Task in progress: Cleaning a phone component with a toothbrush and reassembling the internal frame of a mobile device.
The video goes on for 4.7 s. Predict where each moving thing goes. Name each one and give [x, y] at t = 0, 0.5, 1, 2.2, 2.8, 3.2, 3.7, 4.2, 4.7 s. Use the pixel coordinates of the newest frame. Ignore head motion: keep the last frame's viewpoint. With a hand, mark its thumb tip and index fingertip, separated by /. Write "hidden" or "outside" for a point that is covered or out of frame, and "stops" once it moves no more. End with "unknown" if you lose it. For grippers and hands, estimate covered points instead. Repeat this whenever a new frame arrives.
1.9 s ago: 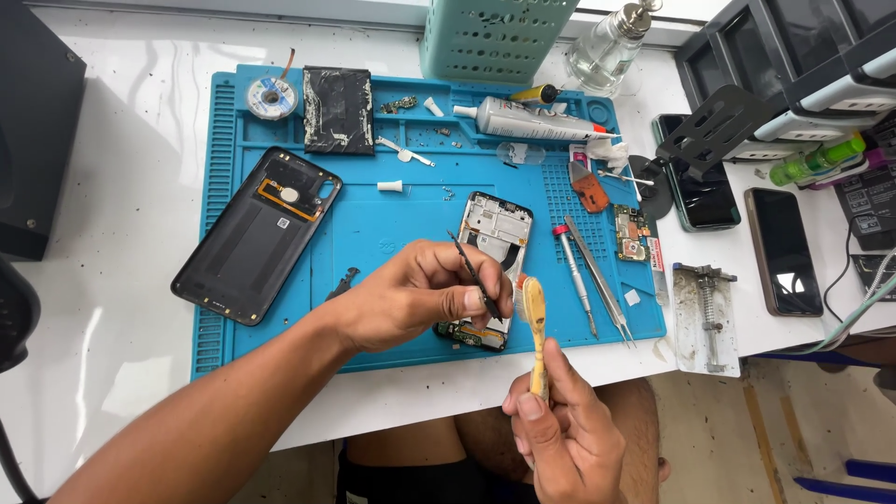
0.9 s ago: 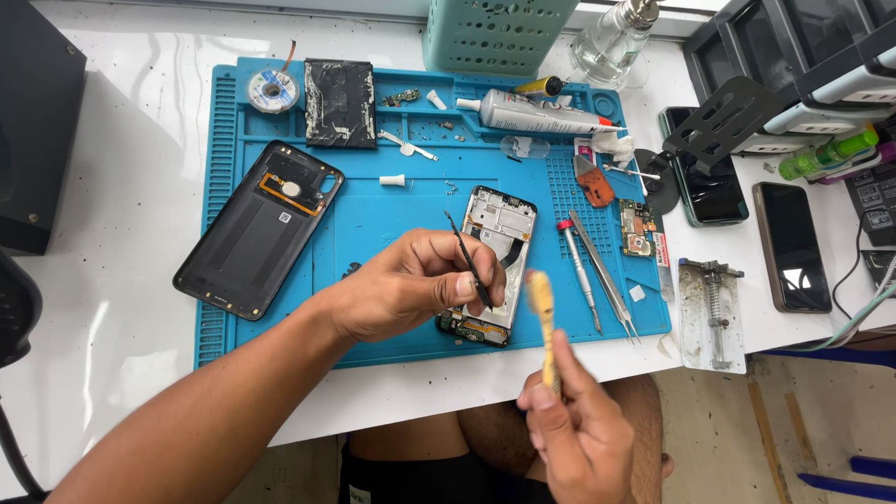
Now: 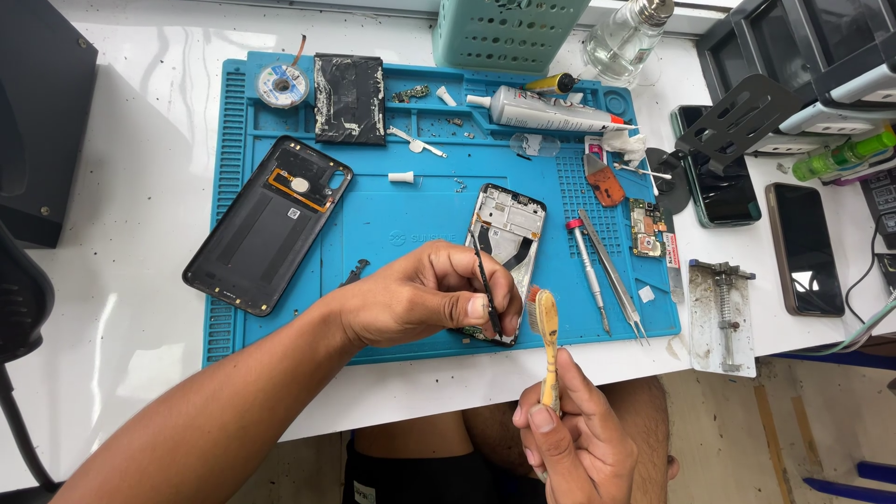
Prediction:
yellow toothbrush: [552, 377] [541, 394] [538, 392] [525, 388] [523, 354] [549, 353] [549, 378] [539, 369] [530, 357]
black plastic speaker module: [486, 286] [491, 297] [493, 299] [489, 275] [492, 265] [491, 251] [494, 247] [498, 244] [493, 234]
left hand: [485, 311]/[502, 315] [487, 314]/[504, 317] [491, 318]/[511, 318] [490, 302]/[506, 303] [493, 289]/[505, 282] [489, 272]/[491, 279] [491, 266]/[486, 272] [496, 267]/[499, 272] [490, 263]/[485, 265]
right hand: [541, 417]/[567, 352] [533, 437]/[559, 373] [528, 432]/[552, 370] [520, 415]/[533, 363] [518, 393]/[536, 334] [537, 394]/[562, 330] [547, 416]/[554, 341] [536, 409]/[544, 339] [530, 399]/[533, 328]

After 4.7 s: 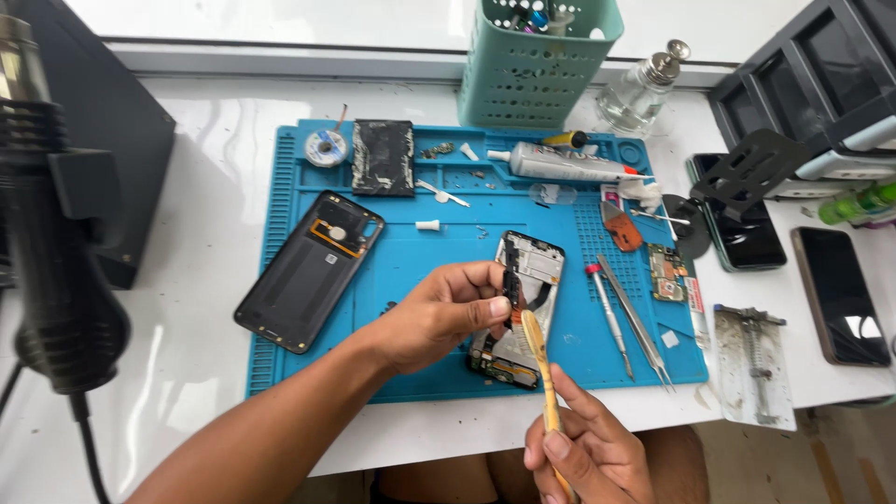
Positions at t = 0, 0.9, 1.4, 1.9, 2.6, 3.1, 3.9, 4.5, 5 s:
yellow toothbrush: [550, 398] [604, 379] [550, 384] [548, 403] [544, 409] [545, 399] [553, 391] [546, 400] [546, 398]
left hand: [508, 307]/[504, 309] [508, 311]/[518, 314] [507, 316]/[519, 314] [503, 307]/[518, 313] [515, 319]/[520, 326] [515, 320]/[522, 322] [513, 317]/[519, 319] [513, 318]/[521, 320] [514, 323]/[514, 328]
right hand: [550, 440]/[553, 369] [597, 430]/[611, 346] [546, 425]/[560, 362] [546, 436]/[552, 377] [540, 447]/[556, 388] [544, 439]/[558, 377] [549, 427]/[564, 364] [548, 436]/[567, 372] [548, 417]/[527, 376]

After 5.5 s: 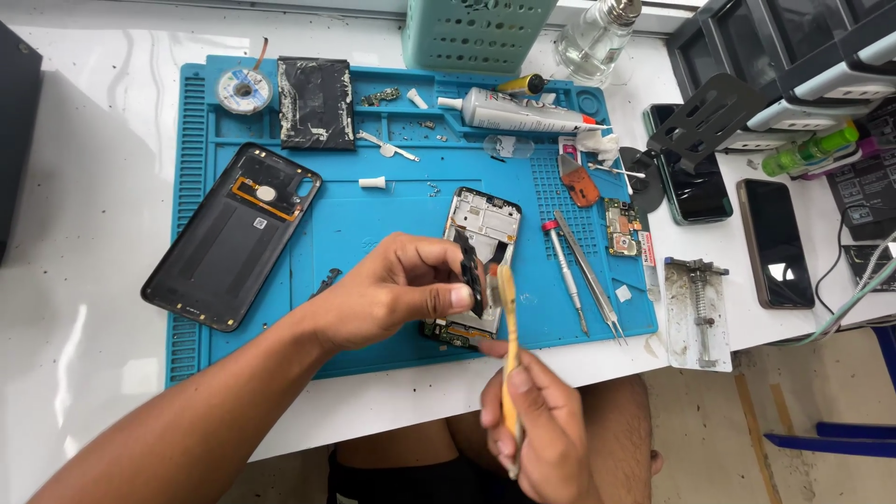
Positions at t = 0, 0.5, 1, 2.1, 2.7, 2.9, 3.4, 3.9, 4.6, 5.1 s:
yellow toothbrush: [511, 361] [715, 208] outside hidden outside outside outside outside hidden hidden
black plastic speaker module: [472, 274] [481, 277] [473, 263] [481, 268] [563, 320] [557, 327] [565, 297] [580, 300] [610, 325] [586, 349]
opened phone frame with flex cables: [473, 269] [473, 269] [473, 269] [473, 269] [473, 269] [473, 269] [477, 271] [488, 277] [500, 256] [451, 247]
left hand: [469, 297]/[470, 302] [475, 304]/[466, 309] [466, 293]/[472, 288] [464, 265]/[447, 297] [472, 282]/[466, 295] [458, 262]/[418, 277] [463, 279]/[414, 299] [472, 278]/[440, 306] [487, 285]/[504, 255] [481, 309]/[493, 270]
right hand: [513, 375]/[482, 347] [767, 210]/[779, 186] outside [501, 276]/[497, 259] [580, 340]/[564, 284] [575, 342]/[558, 311] [578, 313]/[574, 289] [590, 324]/[590, 293] [612, 352]/[616, 310] [586, 379]/[621, 294]

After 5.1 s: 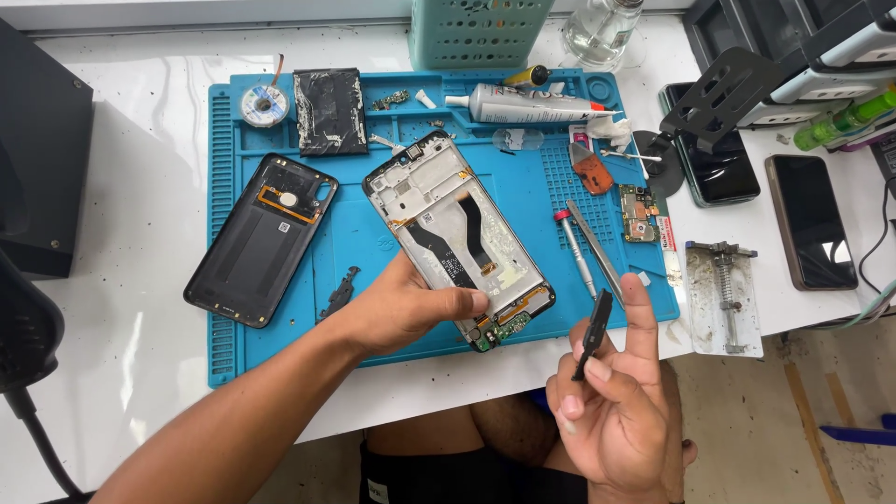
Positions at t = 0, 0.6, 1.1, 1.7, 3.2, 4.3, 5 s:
black plastic speaker module: [594, 335] [562, 333] [548, 337] [537, 337] [553, 309] hidden [541, 324]
opened phone frame with flex cables: [458, 241] [470, 254] [480, 257] [478, 259] [460, 245] [502, 229] [495, 215]
left hand: [485, 299]/[499, 261] [509, 314]/[520, 292] [511, 320]/[525, 303] [512, 325]/[526, 302] [492, 311]/[500, 293] [504, 333]/[515, 297] [506, 315]/[512, 280]
right hand: [593, 364]/[629, 280] [557, 362]/[597, 299] [557, 352]/[583, 305] [544, 351]/[575, 306] [554, 328]/[580, 272] [563, 310]/[541, 303] [559, 312]/[568, 268]

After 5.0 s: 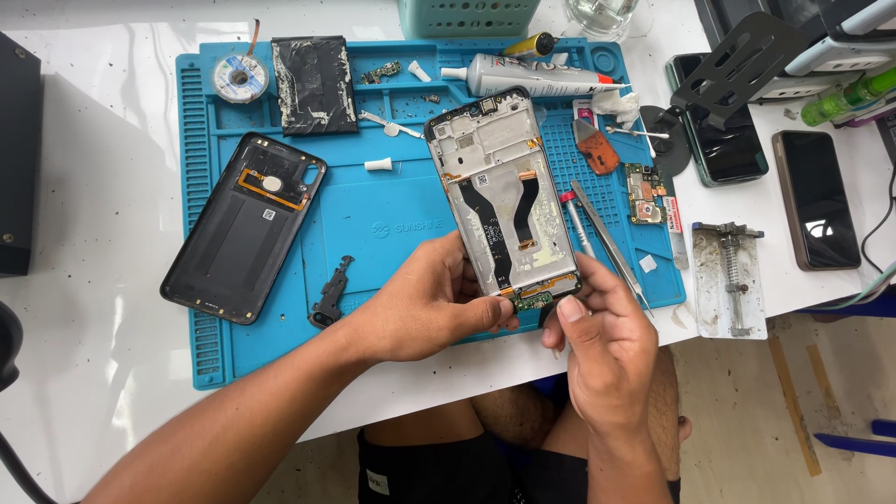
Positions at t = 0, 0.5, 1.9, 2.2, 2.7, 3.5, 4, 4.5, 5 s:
left hand: [513, 307]/[518, 270] [519, 315]/[532, 261] [496, 308]/[514, 267] [493, 301]/[510, 265] [494, 303]/[525, 249] [502, 310]/[508, 266] [508, 297]/[499, 281] [500, 298]/[482, 296] [515, 302]/[510, 288]
right hand: [568, 303]/[576, 255] [548, 304]/[582, 255] [529, 300]/[570, 261] [522, 298]/[562, 260] [529, 297]/[565, 255] [515, 317]/[529, 263] [504, 297]/[516, 265] stops

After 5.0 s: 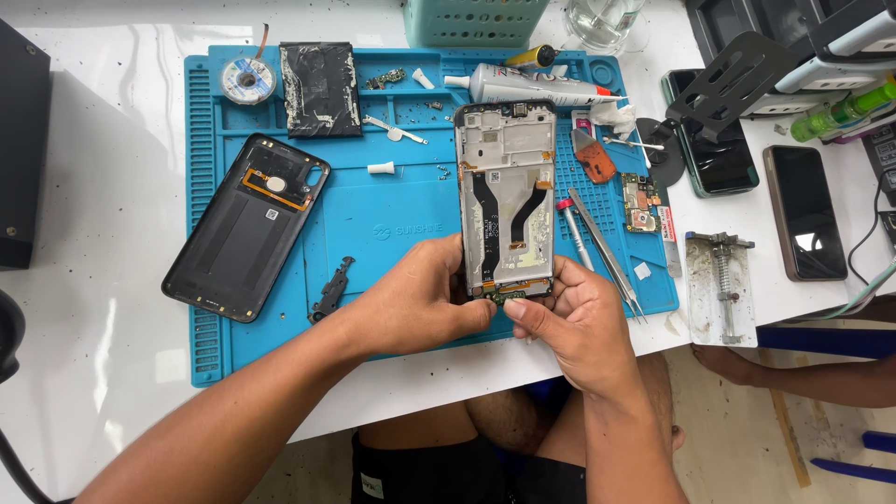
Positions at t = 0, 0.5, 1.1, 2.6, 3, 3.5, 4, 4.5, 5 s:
left hand: [514, 302]/[508, 288] [510, 319]/[510, 299] [509, 321]/[510, 301] [503, 298]/[493, 297] stops
right hand: [502, 299]/[515, 273] [514, 304]/[521, 275] [522, 299]/[524, 276] [512, 294]/[559, 240] [511, 290]/[521, 263] [515, 284]/[506, 282] [520, 291]/[512, 291] stops

